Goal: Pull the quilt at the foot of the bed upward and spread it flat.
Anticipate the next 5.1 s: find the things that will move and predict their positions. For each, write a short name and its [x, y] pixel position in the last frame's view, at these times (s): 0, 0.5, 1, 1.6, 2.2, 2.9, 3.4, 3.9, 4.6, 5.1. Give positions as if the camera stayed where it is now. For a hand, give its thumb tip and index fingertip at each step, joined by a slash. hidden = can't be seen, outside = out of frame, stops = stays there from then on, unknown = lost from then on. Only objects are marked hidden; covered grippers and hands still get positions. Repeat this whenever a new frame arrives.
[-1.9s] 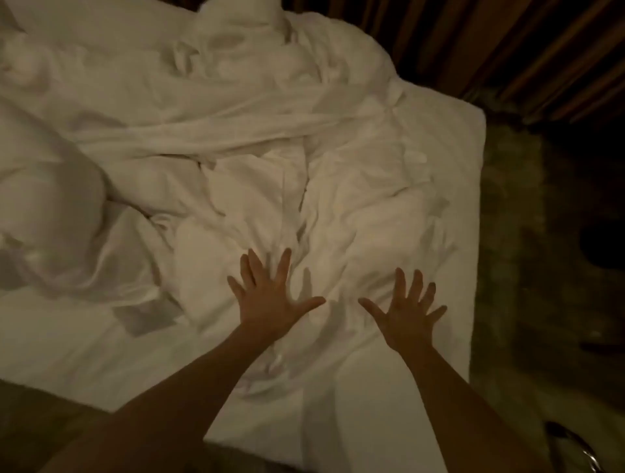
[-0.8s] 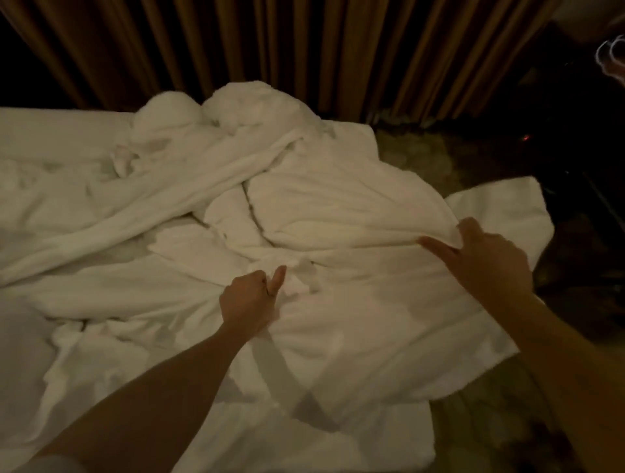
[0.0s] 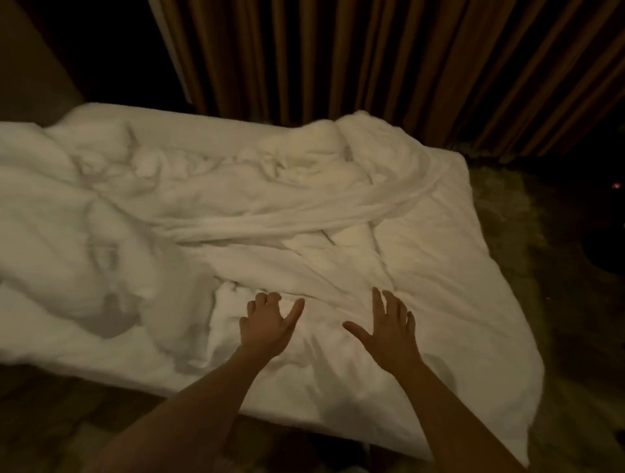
white quilt: [244, 229] [244, 229] [244, 229] [207, 237] [123, 213] [174, 231] [174, 231] [195, 222] [219, 208] [241, 239]
left hand: [300, 300]/[280, 298] outside outside [15, 209]/[13, 236] outside outside [83, 204]/[103, 188] [134, 166]/[137, 178] [152, 133]/[153, 135] [173, 167]/[174, 155]
right hand: [346, 318]/[377, 287] [17, 257]/[78, 203] outside/[56, 185] [19, 211]/[67, 216] outside outside/[14, 182] [139, 209]/[165, 195] [180, 178]/[202, 193] [183, 123]/[208, 141] [234, 161]/[271, 163]

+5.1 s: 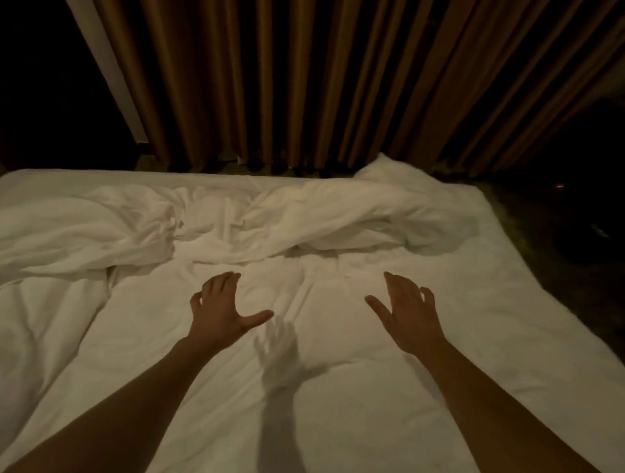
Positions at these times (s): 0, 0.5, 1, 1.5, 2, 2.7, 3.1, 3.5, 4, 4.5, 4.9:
white quilt: [254, 312] [254, 312] [254, 312] [254, 312] [254, 312] [254, 312] [254, 312] [489, 283] [516, 284] [585, 280] [593, 268]
left hand: [272, 311]/[238, 276] outside/[484, 426] outside outside outside outside unknown
right hand: [371, 295]/[387, 273] outside outside outside outside outside/[597, 250] [534, 231]/[512, 246] unknown

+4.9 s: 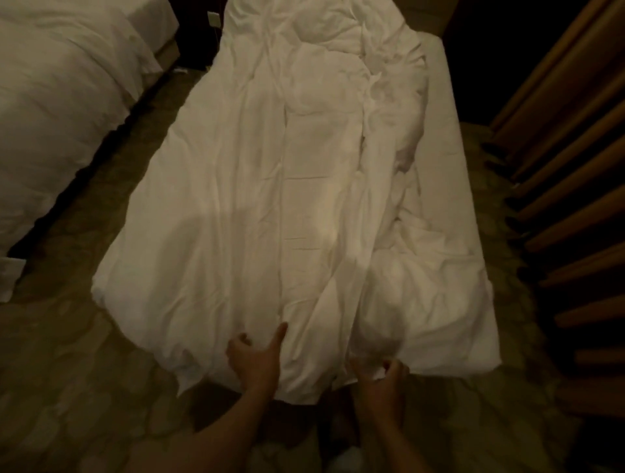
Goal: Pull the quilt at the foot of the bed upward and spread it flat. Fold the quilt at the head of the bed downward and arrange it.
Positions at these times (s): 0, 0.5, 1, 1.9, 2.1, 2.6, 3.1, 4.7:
white quilt: [293, 176] [294, 177] [302, 165] [314, 154] [314, 154] [314, 154] [314, 154] hidden
left hand: [288, 323]/[248, 335] [400, 270]/[361, 282] [501, 206]/[460, 224] [435, 259]/[382, 259] [323, 245]/[275, 254] outside [33, 145]/[29, 170] unknown
right hand: [348, 356]/[376, 364] [418, 282]/[421, 266] [533, 212]/[524, 247] [471, 268]/[488, 264] [375, 236]/[400, 220] [84, 240]/[153, 219] [86, 178]/[145, 186] unknown

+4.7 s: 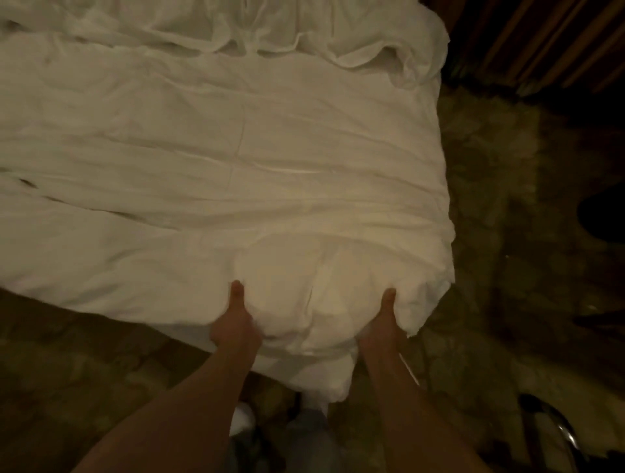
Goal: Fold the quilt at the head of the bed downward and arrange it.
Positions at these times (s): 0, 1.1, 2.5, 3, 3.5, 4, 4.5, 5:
white quilt: hidden [36, 204] outside outside outside outside outside outside

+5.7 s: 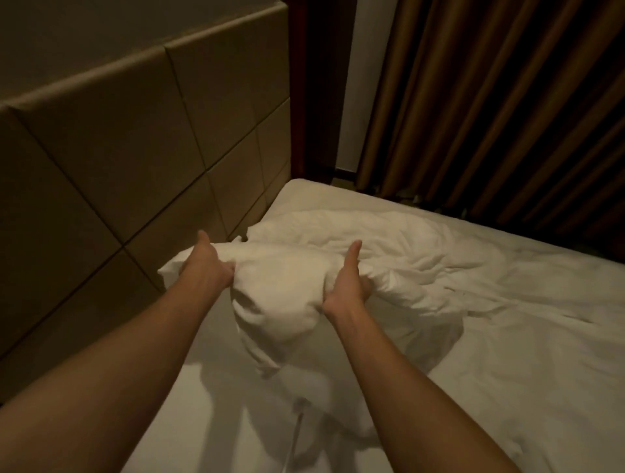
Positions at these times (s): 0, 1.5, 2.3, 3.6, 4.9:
white quilt: [430, 322] [434, 296] [408, 305] [368, 294] [378, 319]
left hand: [200, 224]/[206, 250] [432, 278]/[413, 269] [378, 257]/[372, 242] [216, 232]/[187, 236] [375, 362]/[369, 348]
right hand: [353, 237]/[347, 262] [450, 289]/[459, 291] [478, 333]/[489, 331] [295, 302]/[305, 284] [387, 385]/[390, 366]

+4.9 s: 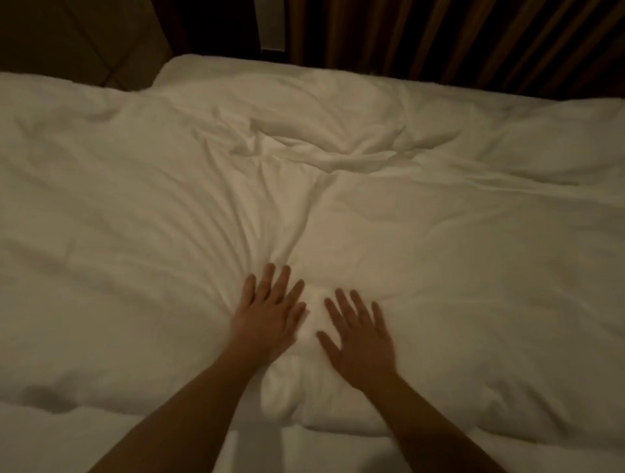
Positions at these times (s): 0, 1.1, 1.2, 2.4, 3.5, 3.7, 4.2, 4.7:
white quilt: [342, 244] [342, 244] [342, 244] [342, 244] [342, 244] [342, 244] outside outside
left hand: [301, 307]/[296, 285] [445, 236]/[429, 212] [446, 236]/[430, 212] outside outside outside outside outside
right hand: [323, 334]/[329, 304] [466, 248]/[466, 222] [492, 243]/[493, 218] outside outside outside outside outside

